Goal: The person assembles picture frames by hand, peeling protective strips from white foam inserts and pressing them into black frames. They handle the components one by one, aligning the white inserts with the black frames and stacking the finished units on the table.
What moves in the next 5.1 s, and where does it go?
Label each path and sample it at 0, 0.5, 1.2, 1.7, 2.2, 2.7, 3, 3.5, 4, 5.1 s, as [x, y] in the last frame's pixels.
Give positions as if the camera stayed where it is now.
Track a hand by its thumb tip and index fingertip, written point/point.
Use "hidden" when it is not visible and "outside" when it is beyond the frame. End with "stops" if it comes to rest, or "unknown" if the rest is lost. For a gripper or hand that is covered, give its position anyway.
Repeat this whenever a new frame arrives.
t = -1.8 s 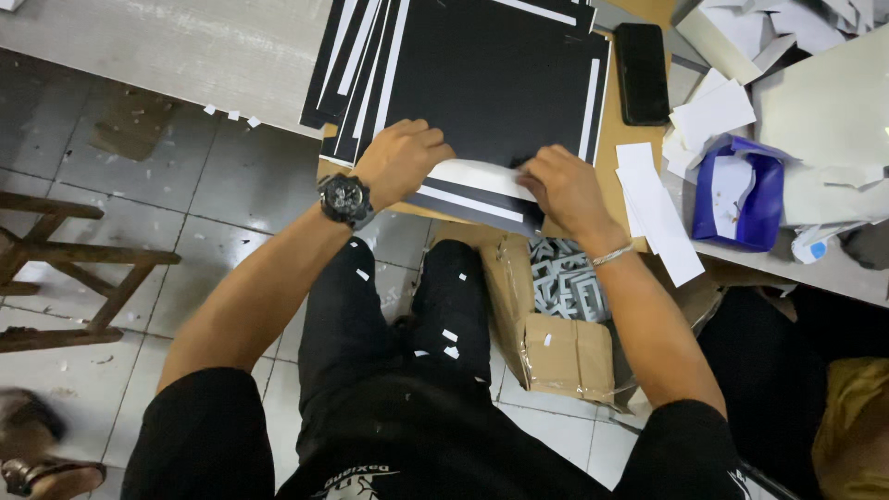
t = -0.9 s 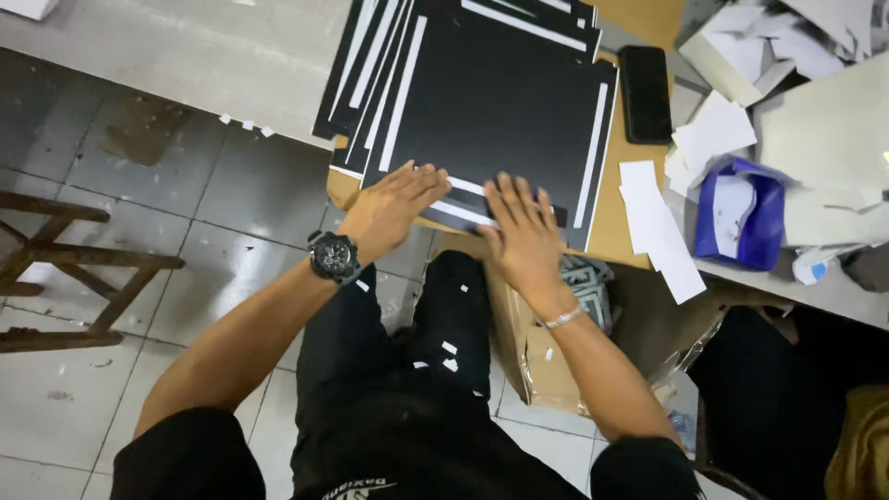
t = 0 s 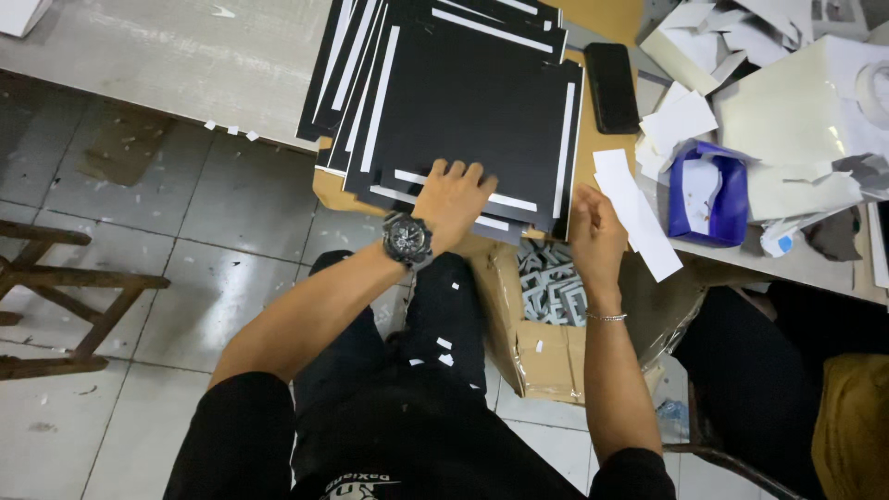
black cardboard box sheet with white tape strips: [468, 114] [498, 143] [464, 130] [464, 124] [467, 111] stops
left hand: [478, 210]/[489, 183] [375, 108]/[423, 104] [386, 201]/[393, 201] [412, 179]/[380, 137] [425, 167]/[432, 131] [413, 165]/[427, 138] [415, 168]/[429, 137] [411, 170]/[426, 122] [404, 176]/[410, 156] [394, 158]/[411, 165]
right hand: [579, 201]/[581, 185] [614, 191]/[592, 171] [513, 226]/[491, 208] [496, 199]/[505, 168] [426, 221]/[427, 173] [522, 219]/[513, 194] [454, 218]/[454, 181] [441, 193]/[448, 152] [454, 185]/[463, 159] [493, 186]/[498, 177]

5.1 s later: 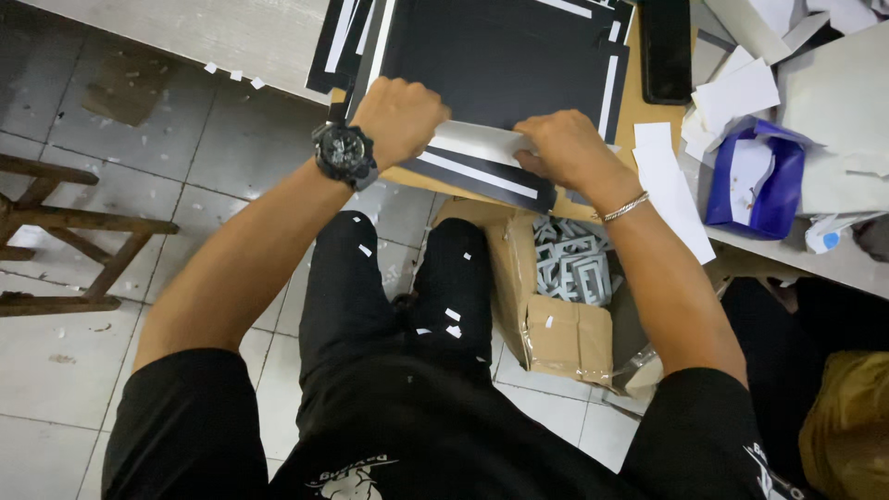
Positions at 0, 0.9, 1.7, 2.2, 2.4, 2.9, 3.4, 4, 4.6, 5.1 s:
black cardboard box sheet with white tape strips: [500, 67] [493, 78] [494, 77] [502, 86] [500, 88] [491, 82] [497, 70] [516, 88] [514, 86] [497, 72]
left hand: [415, 119]/[433, 128] [422, 160]/[441, 144] [412, 163]/[449, 145] [435, 177]/[454, 152] [449, 195]/[481, 165] [454, 193]/[478, 165] [452, 187]/[475, 161] [454, 186]/[487, 164] [448, 174]/[444, 143] [433, 126]/[428, 117]
right hand: [521, 157]/[528, 147] [541, 180]/[535, 165] [465, 153]/[494, 141] [553, 181]/[577, 175] [548, 181]/[568, 169] [449, 142]/[464, 130] [411, 123]/[435, 117] [560, 180]/[581, 183] [578, 170]/[591, 157] [487, 147]/[509, 136]

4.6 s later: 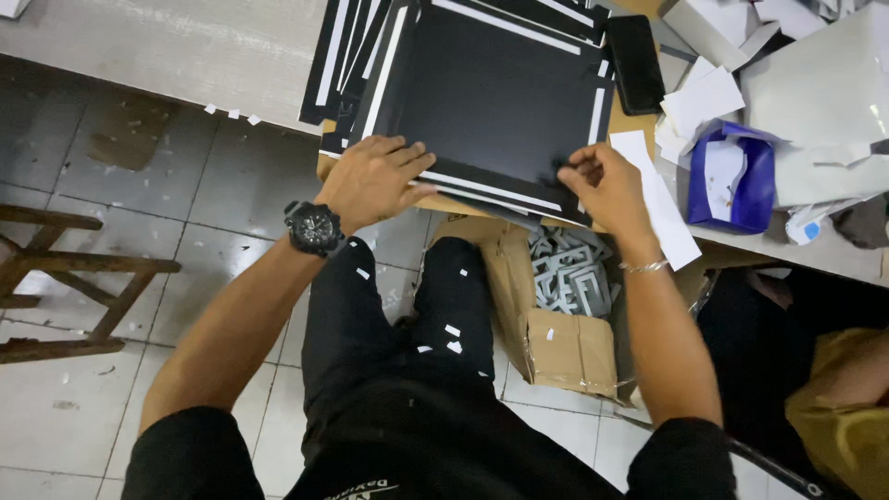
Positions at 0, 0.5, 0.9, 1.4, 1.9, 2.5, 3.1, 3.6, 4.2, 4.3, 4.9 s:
black cardboard box sheet with white tape strips: [493, 100] [476, 88] [478, 82] [477, 82] [475, 90] [472, 86] [469, 90] [480, 92] [483, 98] [488, 100] [485, 111]
left hand: [436, 185]/[431, 158] [420, 142]/[415, 135] [423, 134]/[430, 124] [404, 136]/[421, 129] [408, 159]/[428, 145] [414, 183]/[446, 151] [418, 188]/[439, 156] [427, 183]/[444, 157] [440, 191]/[450, 163] [435, 193]/[446, 165] [397, 164]/[358, 150]
right hand: [561, 174]/[572, 161] [472, 158]/[493, 147] [473, 145]/[483, 140] [502, 148]/[500, 138] [515, 181]/[502, 164] [479, 160]/[502, 152] [378, 140]/[401, 127] [503, 161]/[523, 158] [572, 178]/[594, 175] [574, 177]/[592, 177] [581, 212]/[589, 210]

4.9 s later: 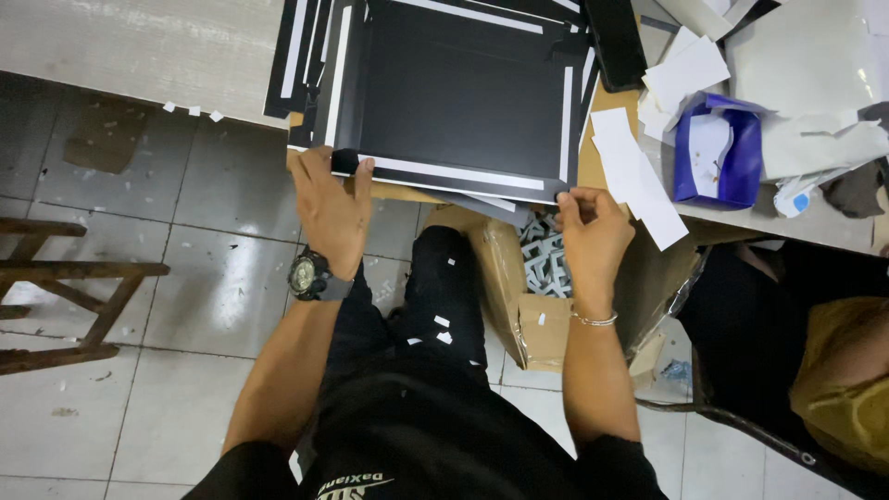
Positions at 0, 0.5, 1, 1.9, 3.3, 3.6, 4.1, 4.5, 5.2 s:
black cardboard box sheet with white tape strips: [456, 94] [458, 95] [457, 95] [452, 99] [458, 128] [450, 102] [451, 97] [452, 78] [452, 79]
left hand: [367, 155]/[325, 143] [366, 162]/[332, 152] [362, 166]/[331, 156] [342, 162]/[338, 160] [417, 83]/[374, 15] [401, 206]/[408, 172] [413, 171]/[403, 162] [411, 133]/[423, 99] [415, 143]/[420, 101]
right hand: [562, 194]/[570, 192] [551, 191]/[564, 192] [550, 193]/[558, 192] [545, 200]/[540, 205] [516, 200]/[496, 177] [483, 203]/[463, 182] [473, 189]/[478, 177] [469, 156]/[466, 108] [496, 205]/[492, 170]

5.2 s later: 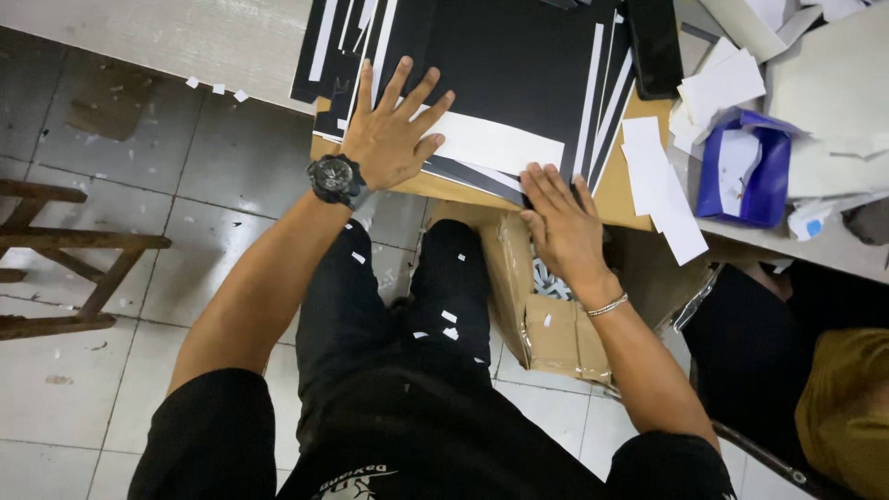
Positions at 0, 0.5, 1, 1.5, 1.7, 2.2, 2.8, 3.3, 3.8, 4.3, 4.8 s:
black cardboard box sheet with white tape strips: [489, 75] [504, 74] [525, 85] [371, 68] [333, 68] [576, 127] [541, 119] [519, 103] [509, 99] stops
left hand: [444, 138]/[452, 95] [454, 150]/[460, 111] [461, 158]/[475, 119] [351, 165]/[352, 118] [322, 173]/[319, 124] [519, 184]/[542, 151] [483, 178]/[502, 139] [465, 170]/[481, 128] [457, 167]/[472, 125] stops
right hand: [522, 209]/[521, 173] [494, 155]/[509, 115] [500, 166]/[514, 133] [394, 159]/[399, 122] [365, 163]/[366, 124] [547, 213]/[566, 182] [515, 202]/[531, 167] [499, 190]/[512, 155] [491, 187]/[504, 152] stops

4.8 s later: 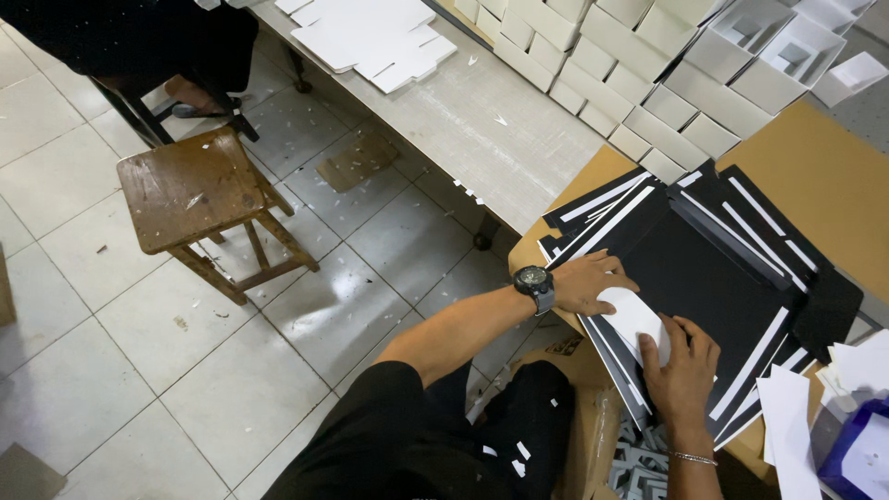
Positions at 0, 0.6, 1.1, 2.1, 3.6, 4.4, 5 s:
black cardboard box sheet with white tape strips: [682, 282] [686, 288] [689, 290] [709, 284] [706, 285] [702, 286] [710, 284]
left hand: [614, 313]/[641, 287] [619, 320]/[644, 292] [618, 313]/[646, 294] [633, 308]/[650, 300] [627, 306]/[642, 300] [654, 333]/[661, 325] [662, 327]/[665, 324]
right hand: [644, 339]/[664, 317] [652, 344]/[668, 321] [654, 346]/[671, 322] [662, 331]/[668, 313] [691, 359]/[698, 349] [693, 362]/[701, 358] [704, 363]/[706, 352]

